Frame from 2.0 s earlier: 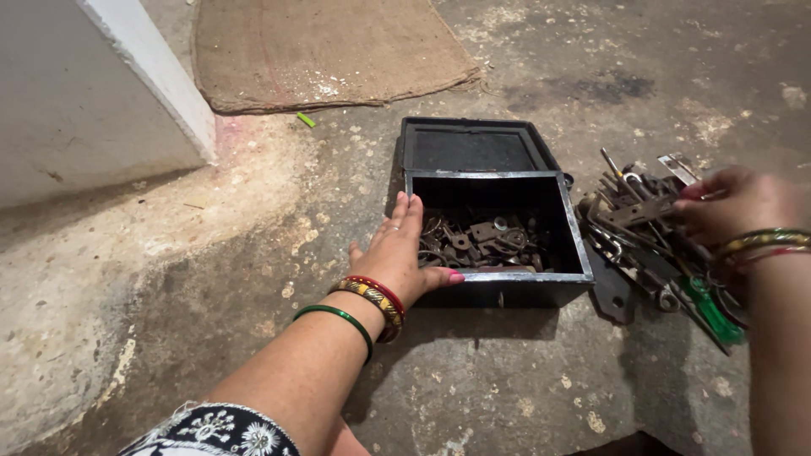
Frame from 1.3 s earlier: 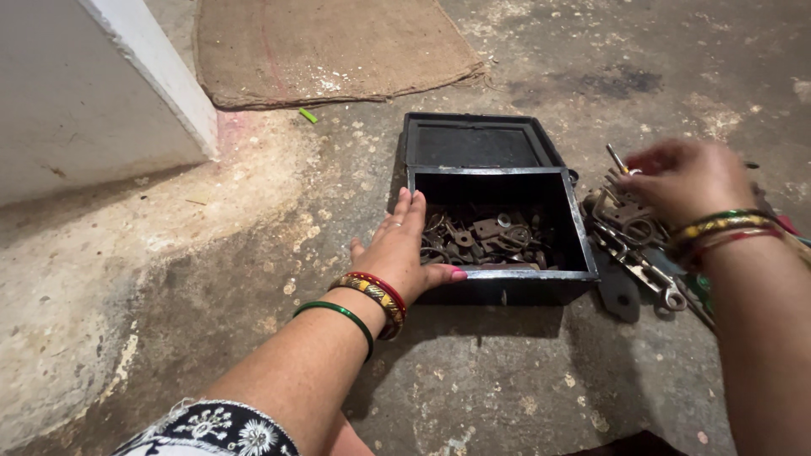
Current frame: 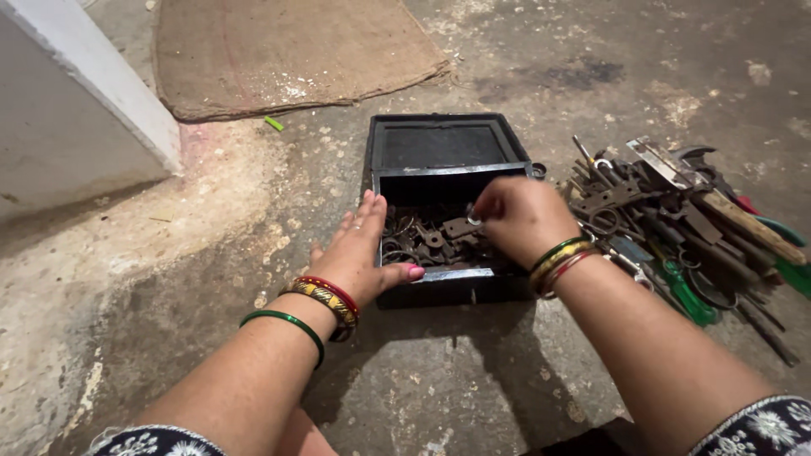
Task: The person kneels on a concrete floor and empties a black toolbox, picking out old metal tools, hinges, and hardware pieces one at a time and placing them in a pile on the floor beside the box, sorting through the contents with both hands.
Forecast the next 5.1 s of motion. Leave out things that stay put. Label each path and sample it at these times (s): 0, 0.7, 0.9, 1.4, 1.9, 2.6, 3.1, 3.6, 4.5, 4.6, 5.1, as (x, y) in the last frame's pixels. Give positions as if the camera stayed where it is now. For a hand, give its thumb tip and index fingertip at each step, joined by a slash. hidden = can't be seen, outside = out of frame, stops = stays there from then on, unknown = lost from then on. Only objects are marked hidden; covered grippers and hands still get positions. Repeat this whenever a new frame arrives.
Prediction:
small shiny metal ring: (474, 215) (614, 209) hidden hidden hidden hidden hidden hidden hidden hidden hidden
curved metal clamp: hidden hidden hidden hidden hidden hidden hidden (483, 233) (617, 179) (607, 177) (592, 186)
right hand: (497, 219)/(482, 208) (622, 228)/(623, 209) (621, 213)/(624, 198) (500, 223)/(494, 222) (510, 238)/(510, 239) (513, 248)/(508, 247) (516, 243)/(513, 247) (487, 251)/(481, 241) (615, 198)/(636, 176) (597, 199)/(630, 181) (584, 215)/(609, 171)

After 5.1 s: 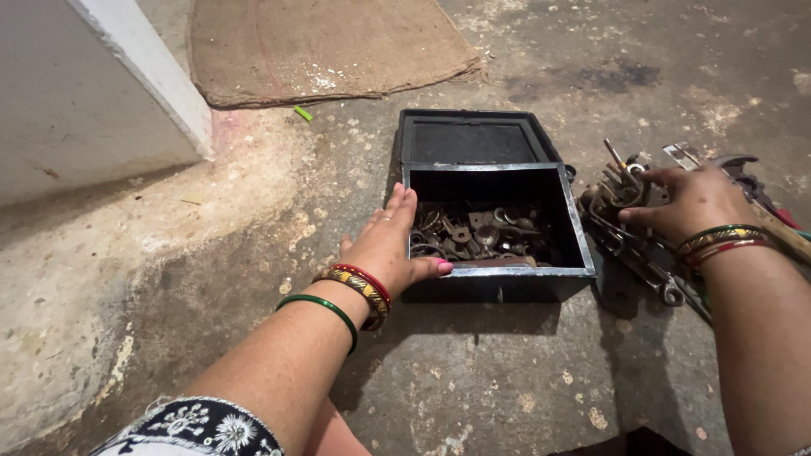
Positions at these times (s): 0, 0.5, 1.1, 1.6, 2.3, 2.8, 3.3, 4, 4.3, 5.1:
small metal hook: hidden hidden hidden (493, 225) (603, 197) hidden hidden hidden hidden hidden
flat dark metal piece: hidden hidden hidden hidden hidden hidden (503, 232) (580, 163) (687, 196) (666, 203)
right hand: (620, 219)/(649, 176) (522, 198)/(521, 174) (496, 242)/(490, 226) (492, 225)/(496, 220) (625, 221)/(620, 206) (570, 177)/(568, 168) (507, 246)/(506, 239) (586, 176)/(580, 152) (697, 192)/(693, 178) (668, 213)/(675, 198)

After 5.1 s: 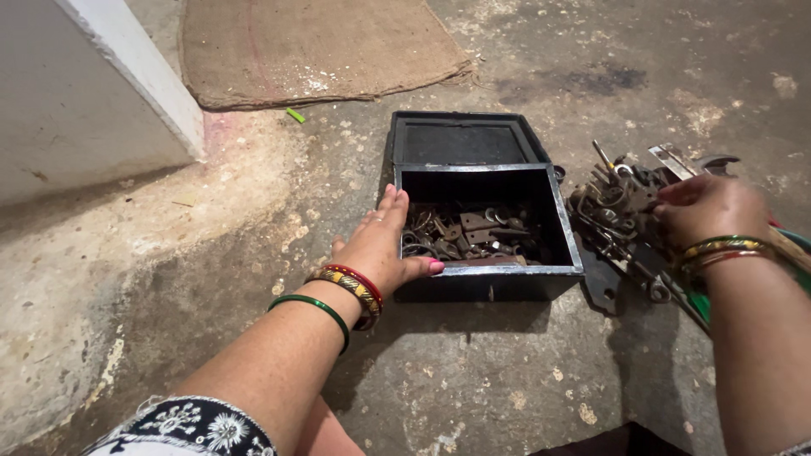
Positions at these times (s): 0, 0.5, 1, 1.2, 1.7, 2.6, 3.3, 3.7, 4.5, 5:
small dark metal fitting: hidden hidden hidden hidden hidden (495, 224) (663, 180) (651, 187) hidden hidden
right hand: (657, 212)/(663, 197) (513, 206)/(507, 191) (515, 241)/(506, 232) (509, 239)/(508, 238) (512, 235)/(490, 220) (501, 234)/(501, 216) (673, 189)/(671, 165) (653, 201)/(656, 180) (485, 243)/(483, 225) (482, 254)/(491, 224)

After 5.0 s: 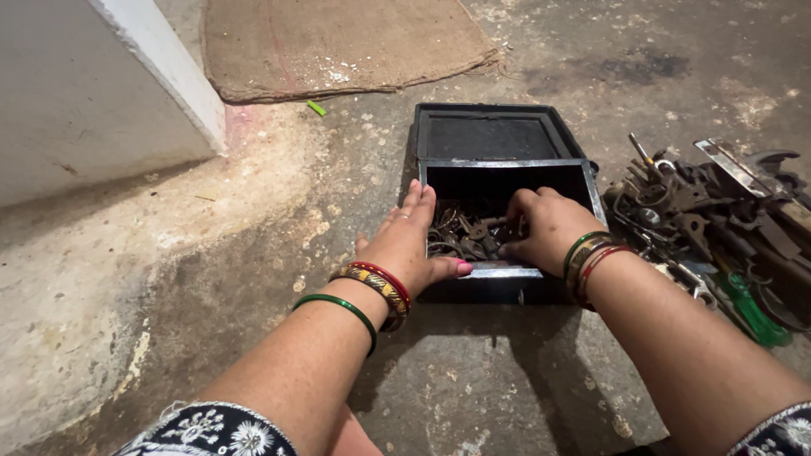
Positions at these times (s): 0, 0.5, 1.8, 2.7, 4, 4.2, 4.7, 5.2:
wide rusty hinge with holes: (513, 232) (535, 210) (711, 187) stops
rusty curved bracket: hidden hidden hidden hidden hidden (495, 230) (545, 183) (677, 192)
right hand: (507, 252)/(517, 220) (550, 200)/(531, 198) (755, 185)/(768, 162) (496, 234)/(489, 210) (495, 254)/(487, 236) (507, 244)/(499, 230) (551, 182)/(550, 164) (688, 198)/(684, 181)

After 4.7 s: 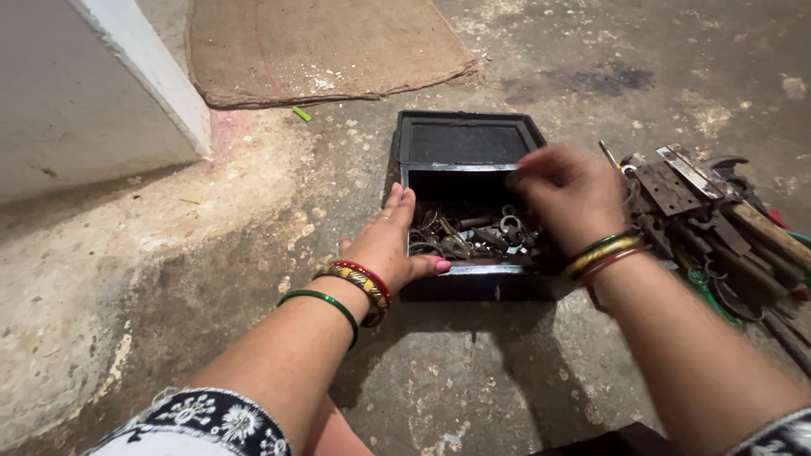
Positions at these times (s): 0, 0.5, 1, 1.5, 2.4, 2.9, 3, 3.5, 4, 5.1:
rusty curved bracket: (516, 184) (641, 192) (643, 198) (645, 204) hidden hidden hidden hidden hidden hidden
old metal key: hidden hidden hidden (474, 233) (571, 168) (638, 188) stops
right hand: (522, 183)/(521, 166) (651, 198)/(647, 182) (631, 170)/(624, 157) (481, 241)/(484, 232) (558, 163)/(544, 153) (653, 196)/(642, 172) (650, 196)/(641, 172) (500, 208)/(491, 188) (479, 238)/(460, 213) (494, 224)/(484, 219)

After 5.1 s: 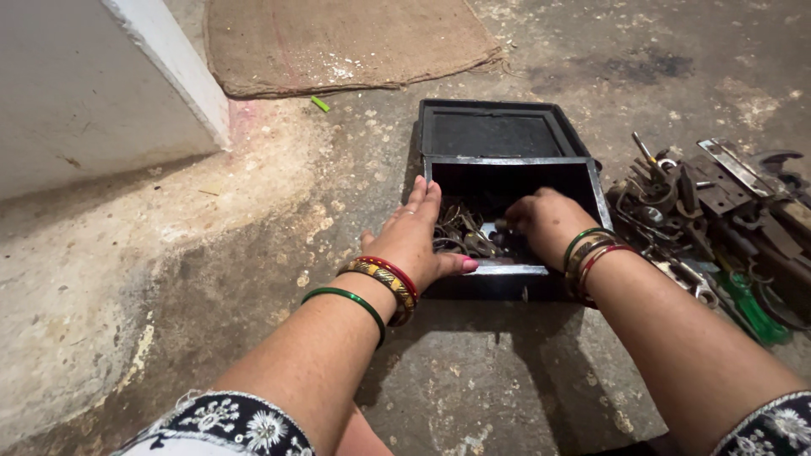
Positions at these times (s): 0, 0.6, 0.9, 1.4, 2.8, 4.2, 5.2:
long rusty bolt: (506, 224) (689, 178) (672, 189) hidden (680, 189) hidden hidden
large metal ring: hidden hidden hidden hidden (453, 246) (680, 190) (678, 192)
right hand: (520, 221)/(509, 215) (700, 182)/(689, 175) (683, 215)/(681, 201) (652, 184)/(664, 167) (473, 247)/(478, 238) (713, 191)/(726, 187) (499, 246)/(496, 226)

